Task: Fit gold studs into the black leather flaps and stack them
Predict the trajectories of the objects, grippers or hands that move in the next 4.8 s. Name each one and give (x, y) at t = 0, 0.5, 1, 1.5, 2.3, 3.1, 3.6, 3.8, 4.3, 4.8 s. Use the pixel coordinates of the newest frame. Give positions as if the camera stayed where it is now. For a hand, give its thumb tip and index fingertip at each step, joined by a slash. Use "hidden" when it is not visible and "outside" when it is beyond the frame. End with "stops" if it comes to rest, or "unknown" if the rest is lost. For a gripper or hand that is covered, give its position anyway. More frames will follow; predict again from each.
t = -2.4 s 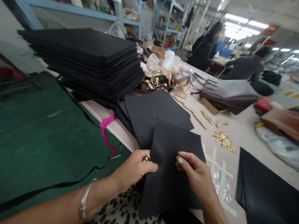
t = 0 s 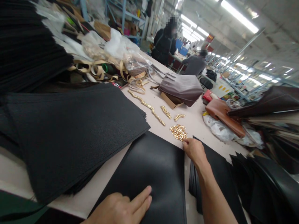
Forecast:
black leather flap: (153, 204) (146, 195) (140, 207) (135, 199) (140, 191) (200, 180) (228, 190) (213, 195) stops
handful of gold studs: hidden hidden hidden hidden hidden outside (137, 205) (129, 212) (114, 220) outside
gold stud: hidden (183, 141) (162, 180) (142, 204) (145, 197) (181, 167) (222, 170) (210, 173) stops
right hand: (185, 143)/(182, 144) (185, 142)/(185, 143) (166, 176)/(164, 174) (153, 197)/(150, 203) (154, 180)/(156, 175) (229, 167)/(224, 158) (230, 210)/(234, 219) (207, 220)/(208, 219) outside/(112, 215) outside/(104, 217)

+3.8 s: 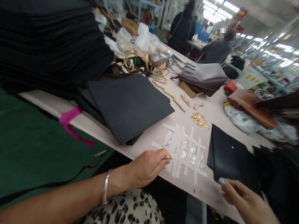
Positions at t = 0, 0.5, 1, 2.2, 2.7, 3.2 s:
black leather flap: (131, 105) (131, 105) (131, 105) (131, 105) (127, 109) (121, 141)
handful of gold studs: (167, 158) (159, 158) (153, 160) (130, 164) (80, 157) hidden
gold stud post: hidden hidden hidden hidden (132, 111) (131, 139)
left hand: (170, 162)/(172, 165) (162, 159)/(167, 166) (157, 162)/(165, 160) (128, 172)/(143, 154) (94, 129)/(99, 130) (107, 148)/(113, 145)
right hand: (223, 182)/(223, 184) (165, 162)/(159, 154) (163, 163)/(155, 153) unknown

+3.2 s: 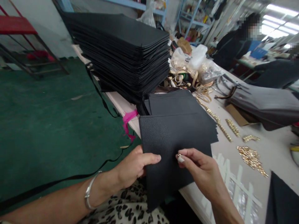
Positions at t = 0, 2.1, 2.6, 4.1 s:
black leather flap: (174, 156) (216, 183) (227, 193) (223, 183)
gold stud: hidden hidden (264, 168) (227, 193)
gold stud post: (178, 156) hidden (218, 195) hidden
left hand: (164, 160)/(165, 156) (197, 203)/(215, 199) outside/(219, 203) (208, 214)/(216, 209)
right hand: (180, 157)/(177, 155) (257, 167)/(252, 166) (258, 169)/(254, 169) (218, 194)/(219, 195)

